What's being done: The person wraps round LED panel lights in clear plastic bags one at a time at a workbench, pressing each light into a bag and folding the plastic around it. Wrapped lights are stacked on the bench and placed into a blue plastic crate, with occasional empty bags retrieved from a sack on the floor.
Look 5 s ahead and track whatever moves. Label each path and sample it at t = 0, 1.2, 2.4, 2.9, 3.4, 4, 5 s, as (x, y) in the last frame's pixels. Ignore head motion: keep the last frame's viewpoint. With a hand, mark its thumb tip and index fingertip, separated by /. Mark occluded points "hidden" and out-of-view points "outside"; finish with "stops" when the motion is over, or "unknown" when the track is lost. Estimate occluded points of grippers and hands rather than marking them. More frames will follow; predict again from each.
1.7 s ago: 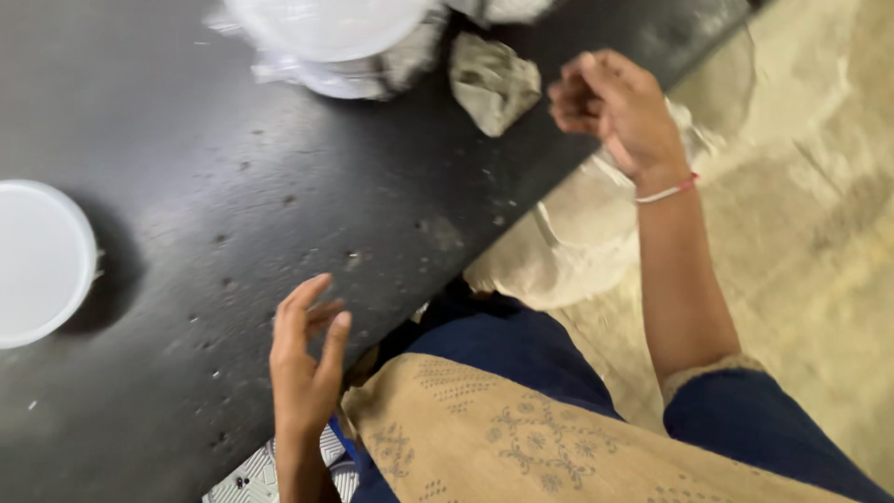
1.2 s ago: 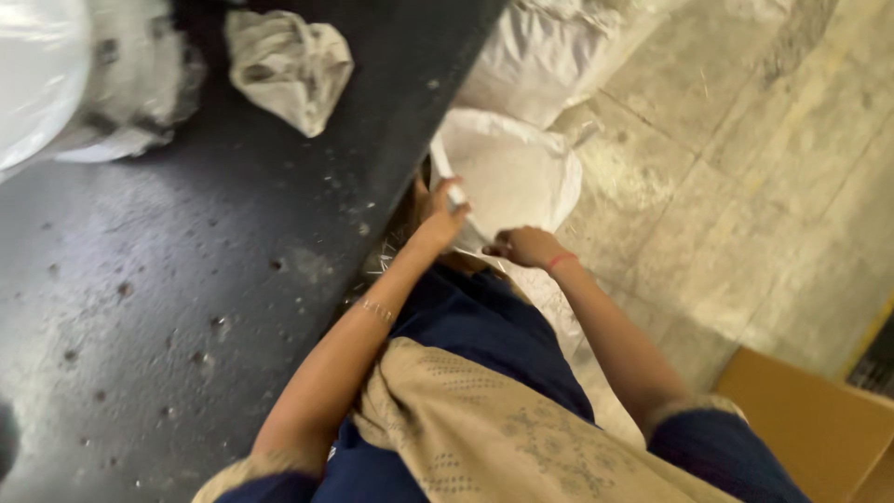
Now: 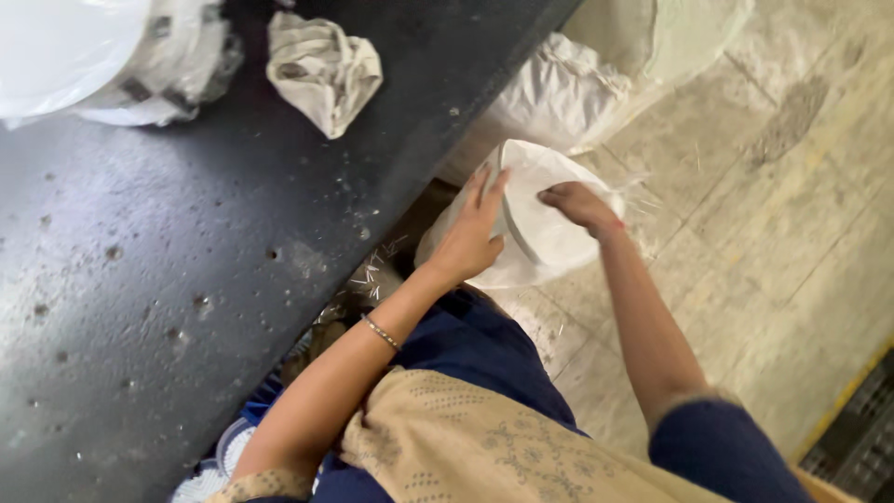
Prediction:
white woven sack: (534, 217) (378, 313) stops
clear plastic bag: hidden outside outside (42, 472) outside outside (39, 388)
round white LED panel light: outside outside outside outside outside (103, 326) (26, 388)
left hand: (502, 238)/(504, 166) outside outside (16, 461)/outside (119, 400)/outside (49, 411)/outside (123, 460)/(20, 449)
right hand: (540, 197)/(541, 199) (74, 289)/(57, 271) (146, 407)/outside (53, 353)/(28, 339) outside (153, 225)/(146, 238) (140, 280)/(133, 277)

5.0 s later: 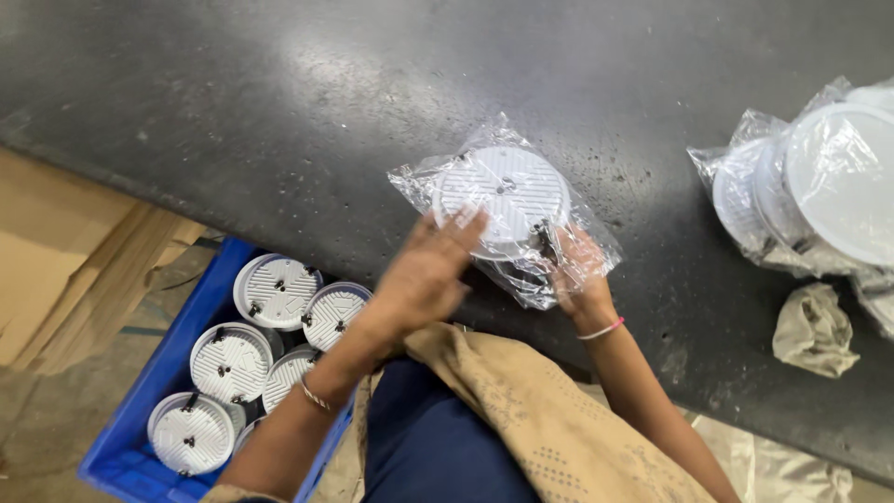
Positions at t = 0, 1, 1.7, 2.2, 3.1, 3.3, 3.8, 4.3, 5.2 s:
clear plastic bag: (506, 210) (549, 255) (539, 248) (552, 274) (799, 130) outside (874, 174) (863, 211) hidden
round white LED panel light: (500, 200) (539, 275) (522, 265) (545, 284) (787, 148) (886, 151) (869, 171) (859, 205) hidden
left hand: (470, 283)/(488, 224) (537, 217)/(530, 210) (637, 295)/(617, 225) (557, 233)/(559, 211) (479, 191)/(484, 143) (567, 226)/(570, 184) (849, 215)/(815, 132) (840, 180)/(806, 124) (717, 245)/(731, 222)
right hand: (561, 231)/(555, 223) (580, 239)/(556, 227) (562, 239)/(556, 239) (565, 225)/(547, 237) (792, 261)/(843, 211) (819, 219)/(873, 182) (836, 288)/outside (732, 455)/(735, 437) (666, 376)/(658, 366)

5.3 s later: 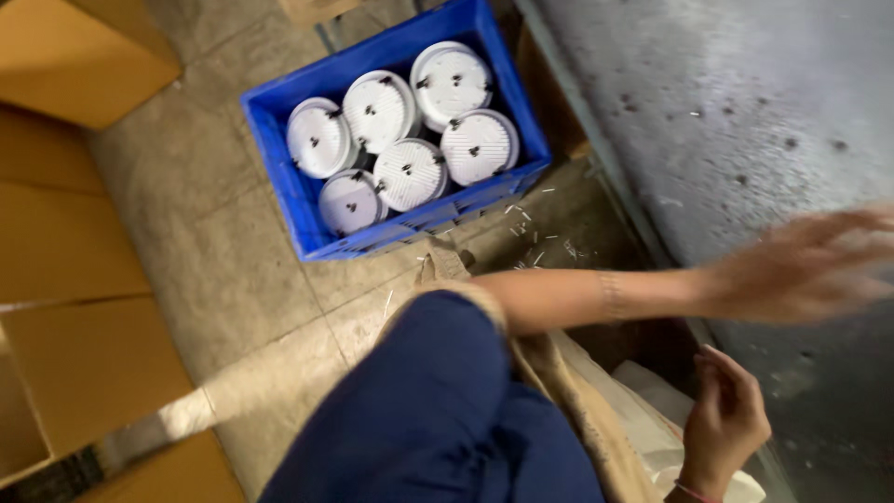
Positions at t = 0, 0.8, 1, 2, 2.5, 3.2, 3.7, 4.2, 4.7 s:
round white LED panel light: (317, 138) (317, 138) (315, 137) (306, 148) (475, 24) outside outside outside (729, 63)
round white LED panel light: (409, 173) (409, 173) (409, 174) (388, 156) (693, 125) outside outside outside outside
round white LED panel light: hidden (322, 133) (322, 134) (312, 160) (482, 30) outside outside outside outside
round white LED panel light: hidden hidden hidden (385, 169) (678, 127) outside outside outside outside
left hand: (844, 290)/(886, 271) (329, 167)/(342, 186) (313, 162)/(329, 172) (301, 181)/(311, 175) (433, 38)/(427, 11) outside outside outside (693, 138)/(748, 140)
right hand: (713, 365)/(711, 356) (427, 187)/(433, 166) (413, 165)/(422, 137) (406, 180)/(418, 156) (749, 150)/(771, 152) outside outside outside (837, 208)/(852, 180)

